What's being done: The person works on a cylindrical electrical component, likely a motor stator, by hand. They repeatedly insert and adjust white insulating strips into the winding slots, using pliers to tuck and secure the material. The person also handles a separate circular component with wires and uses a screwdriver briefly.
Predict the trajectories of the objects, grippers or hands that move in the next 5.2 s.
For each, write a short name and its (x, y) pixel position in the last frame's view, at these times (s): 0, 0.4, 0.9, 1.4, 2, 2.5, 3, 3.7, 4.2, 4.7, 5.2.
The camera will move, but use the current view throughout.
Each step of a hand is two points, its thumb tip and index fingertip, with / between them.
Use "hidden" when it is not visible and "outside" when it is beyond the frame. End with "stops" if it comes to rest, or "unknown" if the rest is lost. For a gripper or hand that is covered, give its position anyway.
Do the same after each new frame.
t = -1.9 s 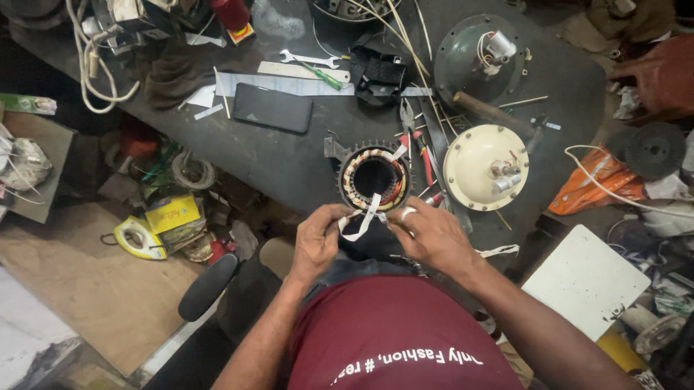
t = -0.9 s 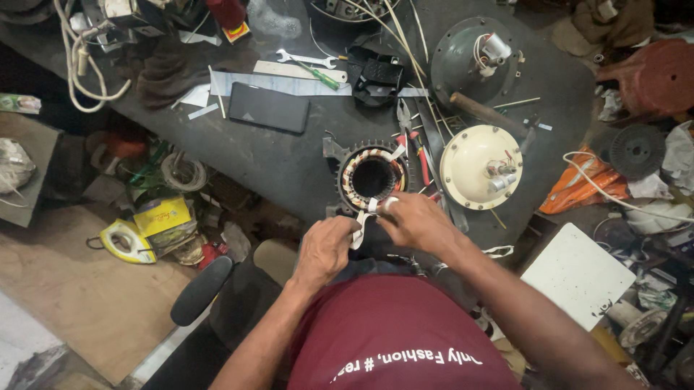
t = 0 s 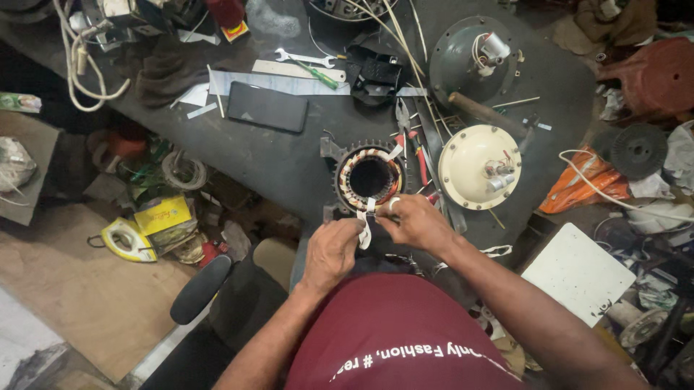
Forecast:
white cloth insulating tape strip: (364, 227) (374, 226) (373, 229) (381, 200) (373, 200) (372, 198) (371, 199) (371, 186) (369, 187) (449, 222) (409, 219)
left hand: (356, 234)/(362, 227) (364, 233)/(367, 227) (361, 245)/(369, 235) (380, 177)/(376, 174) (373, 176)/(373, 169) (368, 179)/(369, 171) (371, 175)/(372, 167) (376, 170)/(386, 170) (375, 169)/(387, 168) (378, 170)/(388, 167) (369, 181)/(373, 174)
right hand: (379, 222)/(378, 213) (389, 226)/(388, 216) (399, 223)/(396, 211) (390, 222)/(389, 213) (375, 228)/(380, 217) (374, 215)/(379, 210) (390, 214)/(393, 210) (363, 212)/(366, 203) (368, 207)/(375, 199) (367, 198)/(369, 194) (458, 209)/(464, 212)

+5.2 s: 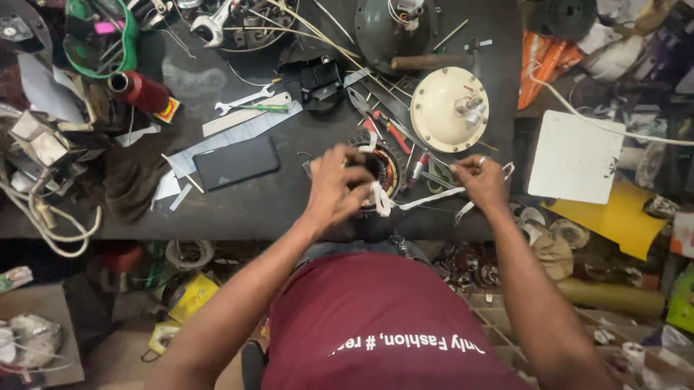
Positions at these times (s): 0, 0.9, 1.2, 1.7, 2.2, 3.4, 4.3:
white cloth insulating tape strip: (418, 202) (486, 199) (494, 195) (451, 205) (443, 209) (440, 207) (428, 208)
left hand: (367, 192)/(367, 184) (423, 236)/(425, 231) (396, 228)/(389, 220) (391, 220)/(391, 213) (405, 212)/(404, 205) (372, 217)/(380, 202) (344, 227)/(335, 211)
right hand: (453, 167)/(458, 166) (420, 234)/(397, 221) (401, 201)/(393, 192) (403, 194)/(401, 189) (385, 188)/(385, 178) stops

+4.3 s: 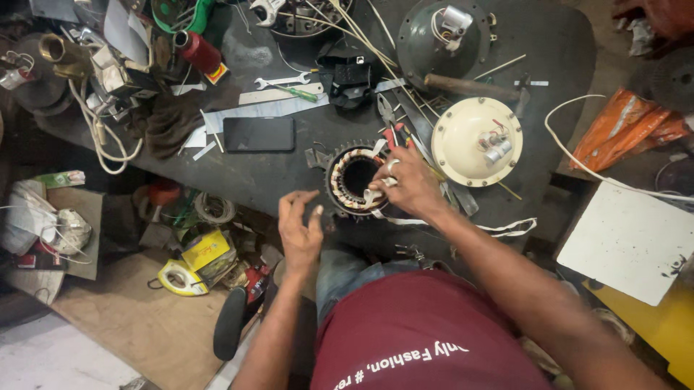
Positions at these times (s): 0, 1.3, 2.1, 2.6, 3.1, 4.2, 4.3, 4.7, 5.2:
white cloth insulating tape strip: (407, 221) (434, 221) (428, 228) (392, 204) (396, 203) (346, 228) (339, 222) (338, 225) (369, 225)
thin wire loop lacing needle: hidden (556, 205) (528, 205) (427, 203) (440, 185) (356, 201) (350, 196) hidden hidden
left hand: (318, 209)/(314, 192) (352, 216)/(355, 209) (361, 160)/(357, 153) (327, 202)/(339, 168) (347, 196)/(362, 176) (353, 179)/(360, 187) (352, 174)/(360, 182) (350, 175)/(355, 181) (287, 90)/(300, 89)
right hand: (372, 189)/(376, 182) (530, 199)/(556, 196) (543, 216)/(546, 209) (436, 224)/(441, 208) (447, 196)/(454, 189) (354, 228)/(357, 219) (346, 229)/(353, 214) (352, 229)/(347, 226) (409, 234)/(399, 230)

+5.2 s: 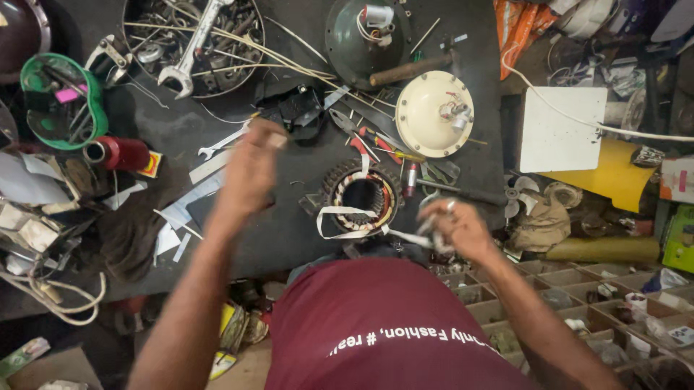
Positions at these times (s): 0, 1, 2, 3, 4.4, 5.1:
white cloth insulating tape strip: (396, 233) (421, 221) (386, 247) (376, 237) (507, 176) (481, 184)
thin wire loop lacing needle: hidden (362, 207) hidden hidden (496, 140) hidden
left hand: (263, 149)/(274, 140) (339, 204)/(337, 199) (380, 247)/(369, 227) (354, 191)/(341, 177) (423, 226)/(409, 213) (471, 222)/(465, 178)
right hand: (437, 223)/(426, 223) (442, 194)/(429, 177) (386, 236)/(380, 228) (376, 217)/(364, 207) (564, 129)/(552, 132) (506, 175)/(488, 179)

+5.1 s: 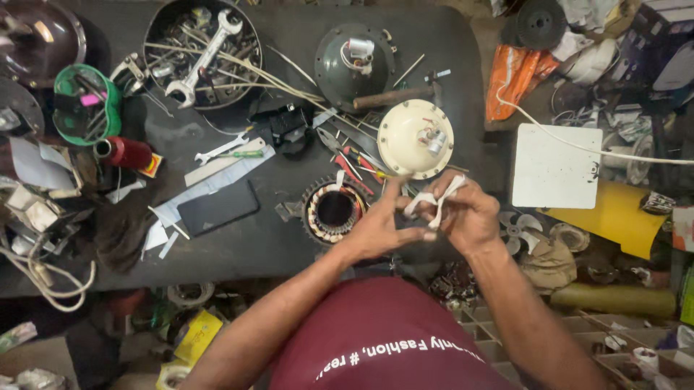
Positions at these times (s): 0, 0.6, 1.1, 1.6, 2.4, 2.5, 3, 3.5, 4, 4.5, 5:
white cloth insulating tape strip: (436, 202) (388, 217) (395, 250) (389, 252) (424, 256) (428, 266) (436, 256) (450, 262) (452, 234) (447, 265) (487, 270)
thin wire loop lacing needle: hidden hidden (401, 201) (382, 231) (437, 205) (443, 199) (425, 212) (432, 220) (433, 199) (425, 218) (460, 232)
left hand: (426, 236)/(424, 196) (366, 221)/(375, 210) (347, 165)/(360, 145) (176, 66)/(178, 41) (381, 221)/(384, 220) (339, 221)/(344, 214) (191, 319)/(172, 311) (267, 340)/(239, 343) (314, 302)/(314, 287) (288, 348)/(263, 341) (457, 248)/(457, 244)
right hand: (458, 193)/(443, 197) (392, 228)/(389, 203) (428, 218)/(415, 215) (394, 226)/(395, 230) (466, 200)/(468, 205) (467, 194)/(471, 198) (447, 200)/(450, 208) (442, 208)/(440, 216) (449, 187)/(453, 194) (453, 210)/(450, 214) (468, 230)/(459, 223)

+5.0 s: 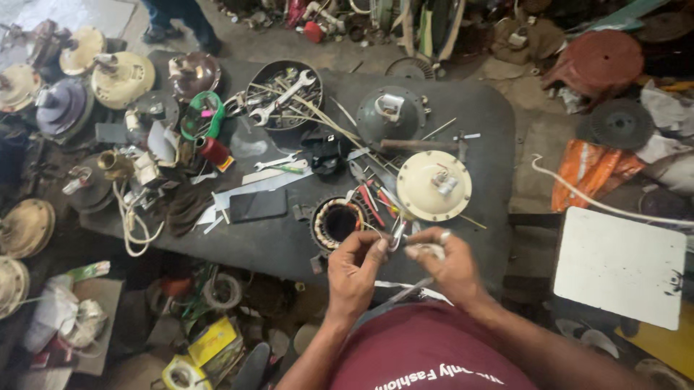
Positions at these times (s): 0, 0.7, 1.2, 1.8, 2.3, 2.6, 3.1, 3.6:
white cloth insulating tape strip: (418, 284) (420, 287) (407, 284) (402, 281) (400, 262) (399, 272) (417, 248) (379, 271)
thin wire loop lacing needle: (399, 241) (400, 267) hidden hidden hidden hidden (372, 264) hidden
left hand: (383, 244)/(387, 243) (392, 280)/(393, 275) (388, 266)/(390, 262) (386, 260)/(386, 261) (383, 255)/(386, 257) (381, 250)/(386, 264) (367, 248)/(376, 255) (359, 239)/(365, 243)
right hand: (413, 247)/(410, 243) (405, 260)/(406, 258) (399, 259)/(398, 259) (405, 253)/(394, 252) (402, 260)/(398, 236) (400, 265)/(392, 251) (461, 207)/(458, 198) (386, 277)/(372, 259)

